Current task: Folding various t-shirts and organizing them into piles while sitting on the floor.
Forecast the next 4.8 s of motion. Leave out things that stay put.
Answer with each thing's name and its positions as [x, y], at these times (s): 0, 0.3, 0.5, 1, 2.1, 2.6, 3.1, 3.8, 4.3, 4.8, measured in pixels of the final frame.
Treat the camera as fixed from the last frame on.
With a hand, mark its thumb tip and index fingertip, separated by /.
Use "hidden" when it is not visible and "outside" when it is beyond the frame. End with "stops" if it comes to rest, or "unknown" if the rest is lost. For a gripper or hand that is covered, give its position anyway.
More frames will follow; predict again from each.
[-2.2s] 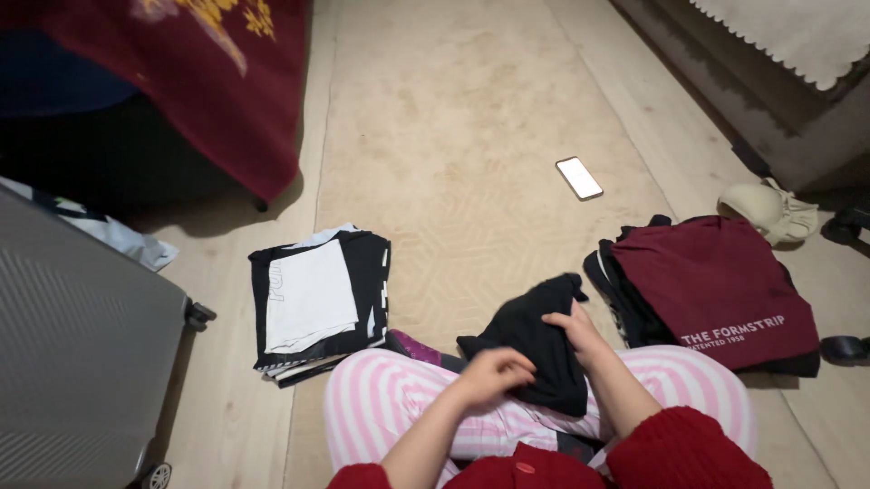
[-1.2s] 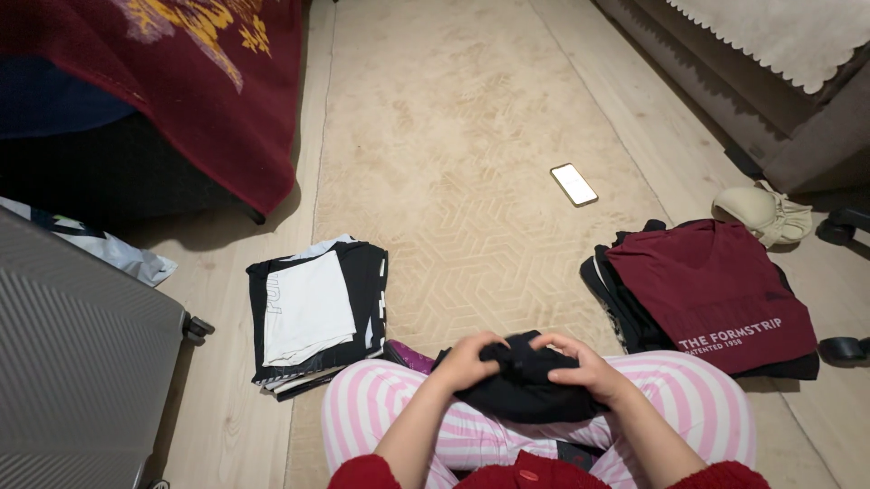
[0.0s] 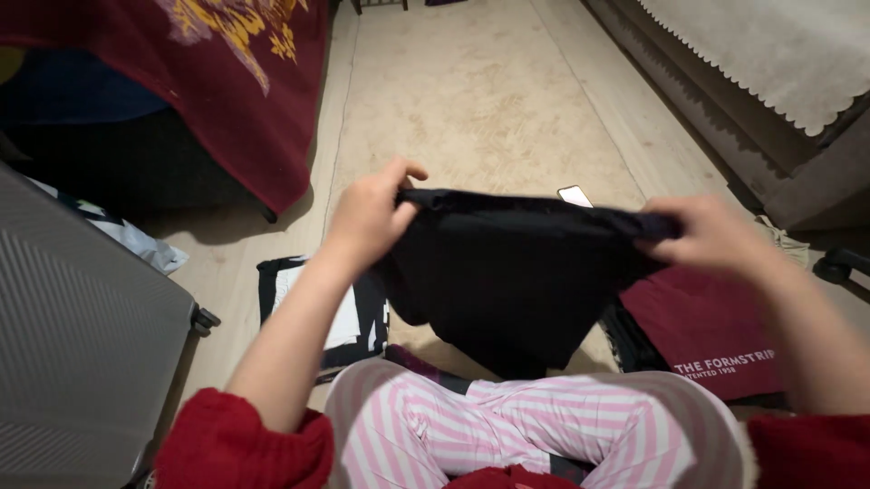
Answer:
plain black t-shirt: [514, 272] [529, 269] [549, 272] [528, 146] [533, 203] [551, 205] [524, 216] [517, 263] [501, 348] [491, 300]
left hand: [412, 200]/[419, 177] [407, 227]/[399, 209] [375, 240]/[371, 225] [331, 94]/[343, 41] [342, 153]/[369, 130] [324, 103]/[344, 82] [336, 64]/[348, 50] [452, 239]/[475, 247] [476, 416]/[487, 423] [412, 315]/[395, 316]
right hand: [639, 251]/[634, 231] [679, 207]/[682, 198] [691, 200]/[695, 198] [815, 64]/[790, 56] [747, 147]/[741, 132] [800, 131]/[795, 112] [791, 84]/[764, 79] [621, 265]/[600, 270] [548, 411]/[541, 425] [568, 327]/[583, 324]

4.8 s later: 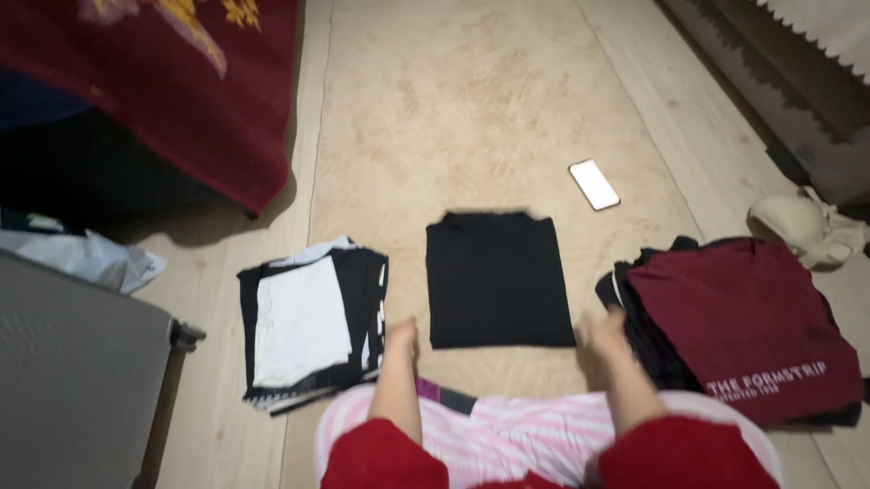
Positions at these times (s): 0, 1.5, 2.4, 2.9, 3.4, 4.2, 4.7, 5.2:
plain black t-shirt: [498, 281] [549, 290] [756, 316] [716, 341] stops
white t-shirt with lettering: [302, 321] [302, 321] [302, 321] [302, 321] [275, 342] [494, 381] [503, 383] [503, 393]
left hand: [415, 303]/[397, 304] [489, 285]/[506, 284] [489, 364]/[484, 343] [412, 352]/[408, 340] [357, 361]/[346, 351] [451, 361]/[450, 325] [471, 374]/[460, 344] [493, 400]/[488, 366]
right hand: [580, 307]/[595, 302] [595, 256]/[589, 259] [662, 331]/[710, 288] [561, 349]/[560, 333] [535, 375]/[528, 366] [524, 363]/[520, 347] [538, 357]/[534, 333] [519, 401]/[502, 363]

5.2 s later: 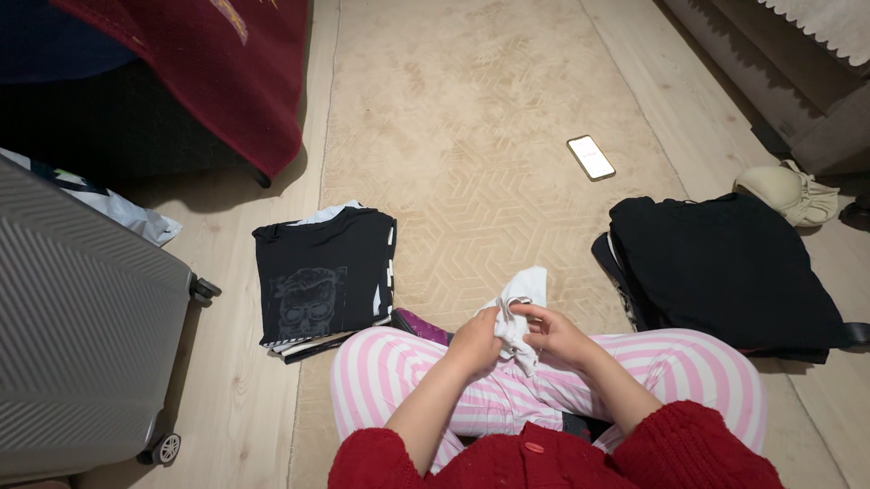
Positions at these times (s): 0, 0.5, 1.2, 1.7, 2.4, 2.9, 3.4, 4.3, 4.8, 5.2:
white t-shirt with lettering: [518, 315] [516, 314] [537, 320] [520, 318] [523, 318] [529, 317] [509, 317] [493, 328] [501, 320] [516, 283]
left hand: [500, 338]/[496, 309] [498, 320]/[493, 297] [516, 339]/[505, 299] [496, 301]/[502, 308] [517, 337]/[518, 317] [499, 313]/[496, 299] [510, 317]/[501, 315] [488, 304]/[494, 306] [497, 300]/[489, 277] [473, 237]/[479, 226]
right hand: [524, 340]/[509, 308] [527, 341]/[506, 318] [564, 312]/[557, 276] [565, 306]/[565, 282] [536, 325]/[525, 315] [550, 303]/[535, 291] [529, 327]/[537, 301] [524, 329]/[529, 287] [541, 330]/[518, 294] [550, 293]/[532, 252]

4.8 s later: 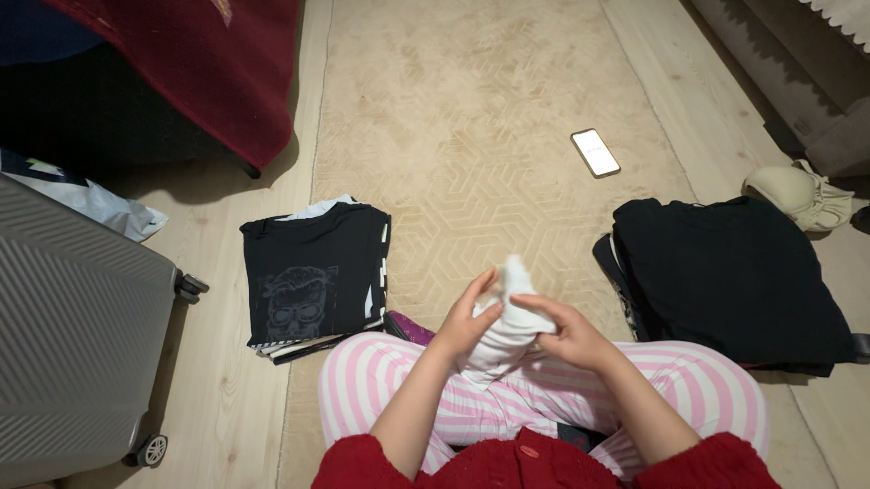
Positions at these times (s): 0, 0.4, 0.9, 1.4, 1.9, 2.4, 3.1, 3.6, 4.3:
white t-shirt with lettering: [503, 326] [520, 290] [528, 234] [525, 286] [526, 237] [533, 200] [503, 294] [512, 296] [487, 292]
left hand: [499, 305]/[492, 281] [476, 242]/[482, 230] [404, 179]/[411, 166] [532, 223]/[534, 195] [393, 187]/[388, 173] [339, 140]/[350, 127] [438, 330]/[443, 320] [430, 303]/[423, 289] [545, 329]/[560, 305]
right hand: [544, 337]/[521, 299] [555, 302]/[536, 257] [655, 176]/[651, 168] [527, 235]/[534, 195] [682, 195]/[679, 178] [745, 140]/[730, 148] [586, 339]/[565, 307] [564, 323]/[560, 297] [531, 354]/[521, 338]

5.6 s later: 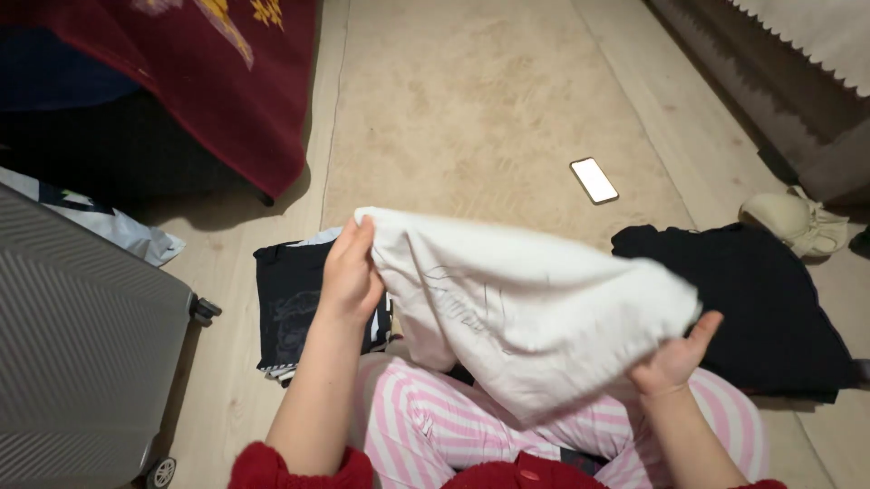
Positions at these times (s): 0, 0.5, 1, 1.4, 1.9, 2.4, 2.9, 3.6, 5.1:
white t-shirt with lettering: [523, 310] [506, 291] [526, 281] [525, 288] [496, 236] [503, 267] [535, 282] [534, 234] [500, 327]
left hand: [380, 225]/[394, 221] [368, 239]/[379, 236] [370, 232]/[360, 226] [386, 277]/[397, 253] [378, 281]/[386, 277] [360, 240]/[371, 234] [371, 264]/[374, 255] [552, 299]/[547, 240] [457, 357]/[461, 344]
right hand: [687, 313]/[619, 279] [640, 272]/[635, 262] [692, 239]/[686, 236] [660, 233]/[664, 213] [654, 287]/[645, 281] [696, 236]/[686, 216] [740, 242]/[736, 234] [558, 286]/[558, 282] [558, 352]/[553, 349]

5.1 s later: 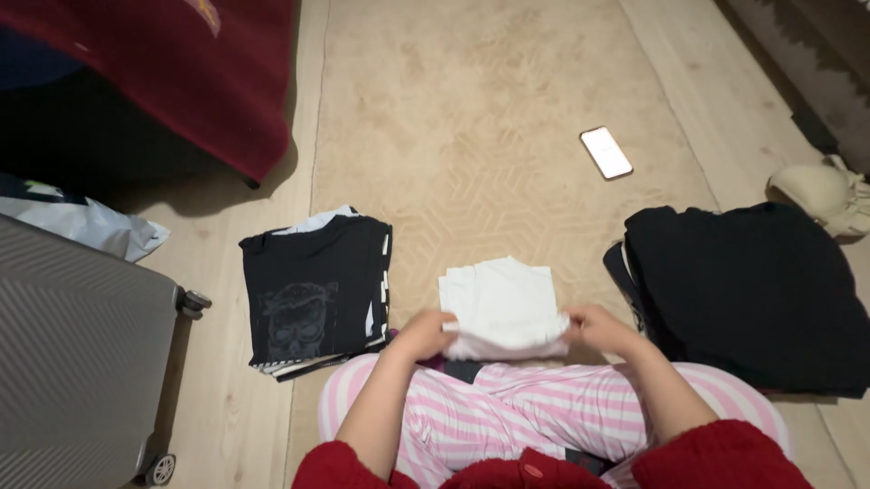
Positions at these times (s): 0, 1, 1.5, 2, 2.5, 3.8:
white t-shirt with lettering: [502, 310] [593, 264] [747, 261] stops
black t-shirt with gray face print: [314, 291] [314, 291] [314, 291] [314, 291] [303, 296] [540, 362]
left hand: [456, 342]/[460, 328] [437, 300]/[436, 301] [433, 307]/[432, 306] [402, 321]/[403, 316] [356, 324]/[350, 319] [534, 377]/[543, 371]
right hand: [564, 334]/[558, 331] [616, 269]/[606, 253] [760, 308]/[809, 301] [551, 327]/[552, 301] [551, 333]/[548, 310] [558, 329]/[550, 308]

